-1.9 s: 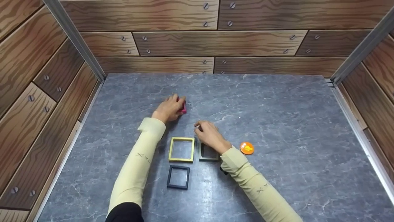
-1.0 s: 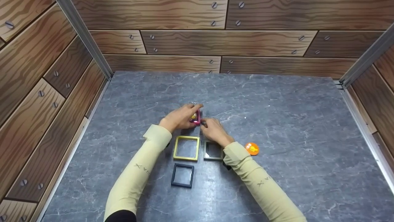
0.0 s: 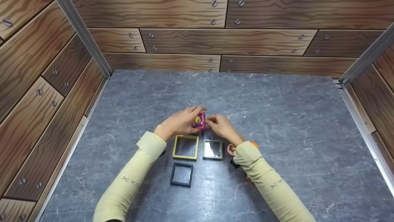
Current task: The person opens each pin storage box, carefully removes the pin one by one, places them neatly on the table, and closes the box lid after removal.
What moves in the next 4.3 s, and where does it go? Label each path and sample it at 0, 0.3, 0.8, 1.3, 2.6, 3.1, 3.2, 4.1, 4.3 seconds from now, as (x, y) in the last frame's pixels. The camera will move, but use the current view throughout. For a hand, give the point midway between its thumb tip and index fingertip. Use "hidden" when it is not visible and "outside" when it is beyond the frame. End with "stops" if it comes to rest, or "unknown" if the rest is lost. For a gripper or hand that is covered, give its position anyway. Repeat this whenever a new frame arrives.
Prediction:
pink pin storage box: (198, 121) (200, 123) (202, 128) (206, 134) (217, 139) (219, 139) (220, 140) (218, 147) (217, 147)
purple and yellow round pin: (198, 121) (199, 123) (201, 129) (205, 135) (216, 140) (218, 140) (218, 141) (217, 147) (216, 148)
left hand: (208, 123) (210, 125) (212, 131) (214, 137) (223, 142) (227, 142) (227, 143) (225, 150) (224, 150)
right hand: (211, 124) (213, 127) (215, 133) (218, 135) (225, 138) (227, 138) (227, 139) (230, 144) (230, 146)

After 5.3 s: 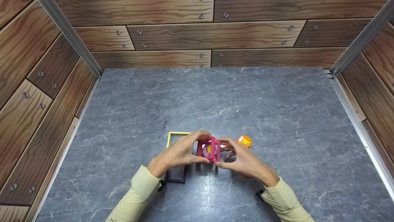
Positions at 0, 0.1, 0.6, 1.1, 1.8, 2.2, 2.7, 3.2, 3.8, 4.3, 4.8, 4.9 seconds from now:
pink pin storage box: (209, 150) (210, 151) (209, 165) (206, 170) stops
purple and yellow round pin: (208, 150) (209, 152) (211, 165) (208, 169) (207, 169) (207, 169) (206, 169) (206, 169) (207, 170) (220, 170) (226, 169) (227, 170)
left hand: (215, 151) (215, 152) (208, 160) (202, 167) stops
right hand: (221, 154) (221, 155) (223, 169) (220, 172) (219, 172) (219, 171) (212, 170) (207, 172) (210, 171) (221, 170) (227, 170) (227, 169)

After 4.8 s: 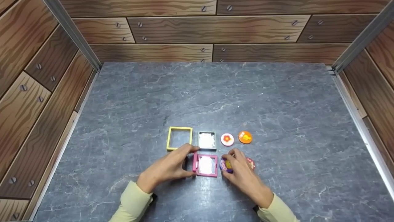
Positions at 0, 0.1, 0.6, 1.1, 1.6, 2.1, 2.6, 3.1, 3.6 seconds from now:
left hand: (202, 163) (202, 164) (203, 164) (209, 164) (208, 163) (209, 164) (210, 164) (213, 165) (214, 170)
right hand: (228, 165) (228, 165) (228, 166) (226, 165) (222, 162) (208, 160) (214, 160) (220, 162) (221, 164)

